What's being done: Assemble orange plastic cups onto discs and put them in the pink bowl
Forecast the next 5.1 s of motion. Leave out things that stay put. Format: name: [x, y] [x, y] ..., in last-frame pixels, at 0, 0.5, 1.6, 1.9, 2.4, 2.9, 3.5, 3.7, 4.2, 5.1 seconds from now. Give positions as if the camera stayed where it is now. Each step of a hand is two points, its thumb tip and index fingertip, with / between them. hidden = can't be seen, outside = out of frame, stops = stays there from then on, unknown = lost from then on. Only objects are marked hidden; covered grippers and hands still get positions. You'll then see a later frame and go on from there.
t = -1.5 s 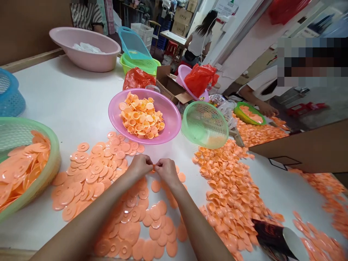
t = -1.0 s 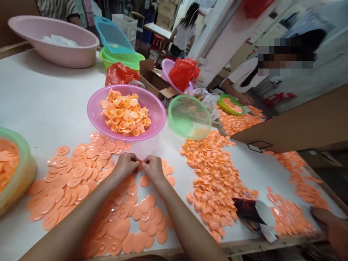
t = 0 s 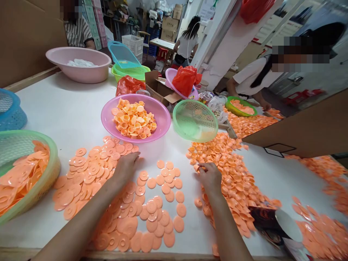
orange plastic cup: [197, 167] [157, 167] [147, 160] [145, 159] [140, 121] hidden hidden hidden hidden hidden
orange plastic disc: hidden [142, 164] [146, 163] [143, 161] [141, 120] hidden hidden hidden hidden hidden
orange plastic cup: hidden hidden hidden hidden [195, 160] [166, 162] [149, 160] [147, 159] hidden hidden
orange plastic disc: [144, 175] [144, 175] [144, 175] [144, 175] [144, 175] [147, 163] [148, 163] [146, 161] hidden hidden
left hand: [138, 157]/[142, 153] [142, 165]/[142, 167] [146, 159]/[147, 160] [146, 160]/[145, 161] [142, 124]/[141, 121] [145, 165]/[148, 164] [145, 160]/[147, 160] [146, 161]/[146, 163] [138, 121]/[137, 117] [142, 177]/[143, 177]
right hand: [200, 167]/[197, 166] [159, 167]/[157, 166] [150, 159]/[147, 160] [146, 159]/[144, 160] [194, 159]/[197, 162] [165, 159]/[165, 160] [152, 160]/[148, 161] [150, 160]/[148, 161] [189, 167]/[189, 163] [154, 183]/[152, 183]

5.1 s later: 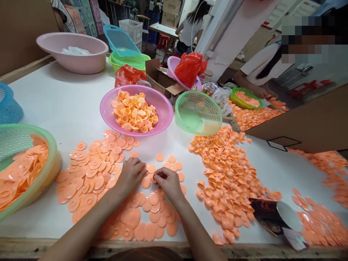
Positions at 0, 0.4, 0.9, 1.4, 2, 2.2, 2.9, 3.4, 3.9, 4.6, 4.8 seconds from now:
orange plastic cup: [155, 177] [151, 171] [146, 167] [144, 154] hidden hidden hidden hidden hidden hidden hidden
orange plastic disc: [145, 171] [145, 172] [145, 170] [143, 154] hidden hidden hidden hidden hidden hidden hidden
orange plastic cup: hidden hidden hidden hidden [178, 175] [156, 170] [150, 167] [132, 106] hidden hidden hidden
orange plastic disc: hidden hidden hidden hidden [147, 172] [149, 170] [149, 169] [131, 107] hidden hidden hidden
orange plastic cup: hidden hidden hidden hidden hidden hidden hidden [204, 185] [175, 175] [149, 171] [149, 171]
orange plastic disc: hidden hidden hidden hidden hidden hidden hidden hidden [144, 168] [146, 172] [148, 174]
left hand: [144, 171]/[145, 170] [143, 173]/[143, 171] [143, 169]/[144, 172] [144, 150]/[142, 152] [143, 170]/[145, 171] [147, 172]/[149, 168] [149, 168]/[149, 171] [135, 111]/[135, 109] [142, 168]/[144, 169] [146, 174]/[147, 173] [146, 170]/[146, 172]
right hand: [156, 176]/[155, 176] [153, 169]/[152, 171] [151, 169]/[150, 171] [177, 169]/[172, 166] [178, 173]/[176, 173] [159, 169]/[158, 171] [154, 168]/[152, 172] [207, 179]/[203, 172] [177, 171]/[177, 173] [154, 171]/[151, 173] [154, 170]/[152, 173]

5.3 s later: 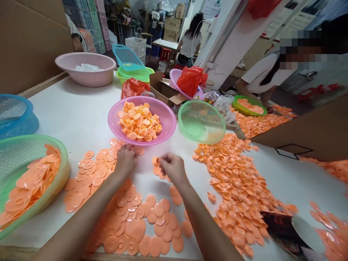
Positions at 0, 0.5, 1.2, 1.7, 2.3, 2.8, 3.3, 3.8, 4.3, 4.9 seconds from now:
orange plastic cup: hidden [211, 197] [191, 184] [161, 184] [159, 180] [156, 184] hidden hidden hidden hidden
orange plastic cup: [212, 198] [212, 198] [212, 198] [212, 198] [212, 198] [212, 198] [210, 210] [196, 196] [153, 166] [148, 160]
left hand: [139, 155]/[142, 154] [143, 176]/[145, 166] [149, 181]/[151, 178] [155, 186]/[156, 186] [156, 183]/[161, 183] [153, 184]/[157, 183] [139, 159]/[139, 155] [143, 179]/[146, 170] [149, 167]/[149, 167] [148, 162]/[150, 163]
right hand: [159, 157]/[158, 160] [211, 188]/[209, 183] [194, 185]/[193, 179] [163, 183]/[162, 184] [161, 184]/[161, 186] [161, 183]/[157, 184] [209, 211]/[207, 204] [201, 193]/[196, 188] [154, 164]/[152, 164] [153, 163]/[150, 165]

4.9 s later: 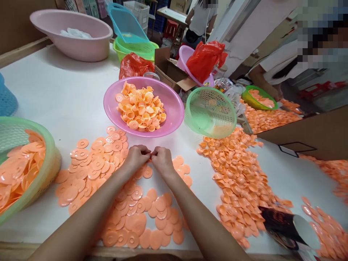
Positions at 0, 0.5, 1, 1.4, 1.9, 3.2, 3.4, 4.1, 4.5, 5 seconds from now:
orange plastic cup: [151, 154] [155, 162] hidden hidden hidden hidden hidden hidden hidden hidden
orange plastic cup: hidden hidden [189, 192] [165, 178] [160, 172] hidden hidden hidden hidden hidden
orange plastic disc: [147, 173] [147, 173] [147, 173] [158, 175] [158, 174] hidden hidden hidden hidden hidden
orange plastic cup: hidden hidden hidden hidden hidden [216, 183] [211, 181] [179, 187] [155, 181] [154, 179]
orange plastic disc: hidden hidden hidden hidden hidden hidden [147, 177] [155, 180] stops
left hand: [150, 156]/[152, 156] [153, 160]/[153, 162] [148, 162]/[149, 161] [156, 181]/[159, 174] [157, 172]/[160, 171] [136, 176]/[137, 180] [145, 178]/[147, 182] [150, 182]/[154, 177] [155, 180]/[154, 181] [152, 179]/[155, 177]
right hand: [154, 157]/[151, 158] [183, 166]/[179, 165] [191, 188]/[188, 190] [167, 176]/[167, 179] [164, 173]/[164, 177] [216, 185]/[217, 180] [209, 180]/[211, 176] [177, 184]/[176, 178] [156, 181]/[158, 179] [158, 180]/[159, 181]

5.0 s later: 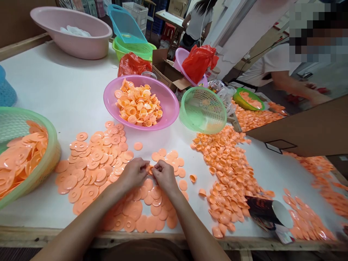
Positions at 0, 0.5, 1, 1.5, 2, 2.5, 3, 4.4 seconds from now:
orange plastic cup: [151, 169] [151, 165] [137, 119] hidden hidden hidden hidden hidden
orange plastic disc: [149, 170] [150, 167] [136, 119] hidden hidden hidden hidden hidden
orange plastic cup: [192, 178] [192, 178] [192, 178] [195, 178] [165, 172] [157, 169] [156, 169] hidden
left hand: [149, 169]/[151, 167] [150, 167]/[151, 167] [143, 123]/[139, 115] [157, 177]/[163, 171] [152, 173]/[153, 169] [152, 169]/[153, 172] [153, 168]/[150, 172] [142, 187]/[140, 160]
right hand: [154, 170]/[155, 170] [153, 168]/[154, 170] [204, 175]/[202, 170] [195, 174]/[193, 172] [165, 169]/[164, 172] [160, 170]/[160, 173] [158, 168]/[157, 171] [167, 186]/[162, 185]

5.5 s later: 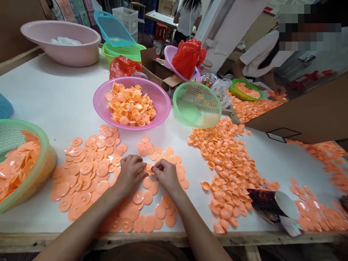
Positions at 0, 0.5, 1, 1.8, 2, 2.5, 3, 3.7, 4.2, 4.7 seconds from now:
orange plastic cup: [153, 169] [155, 168] [149, 166] [150, 171] [151, 179] [158, 191] hidden hidden hidden hidden
orange plastic disc: [149, 169] [148, 169] [147, 169] [149, 169] [150, 175] [158, 185] hidden hidden hidden hidden
orange plastic cup: hidden hidden hidden hidden hidden hidden hidden [188, 193] [194, 196] [144, 160]
left hand: [146, 169]/[147, 167] [142, 164]/[146, 164] [145, 168]/[147, 171] [149, 173]/[148, 164] [153, 184]/[153, 175] [156, 194]/[159, 186] [133, 111]/[129, 110] [134, 168]/[133, 169] [131, 163]/[131, 169] [131, 170]/[129, 176]
right hand: [157, 168]/[156, 170] [155, 166]/[157, 167] [152, 168]/[153, 170] [154, 170]/[153, 173] [157, 180]/[155, 180] [163, 191]/[160, 187] [192, 173]/[190, 168] [213, 188]/[208, 186] [195, 190]/[193, 192] [146, 157]/[146, 159]

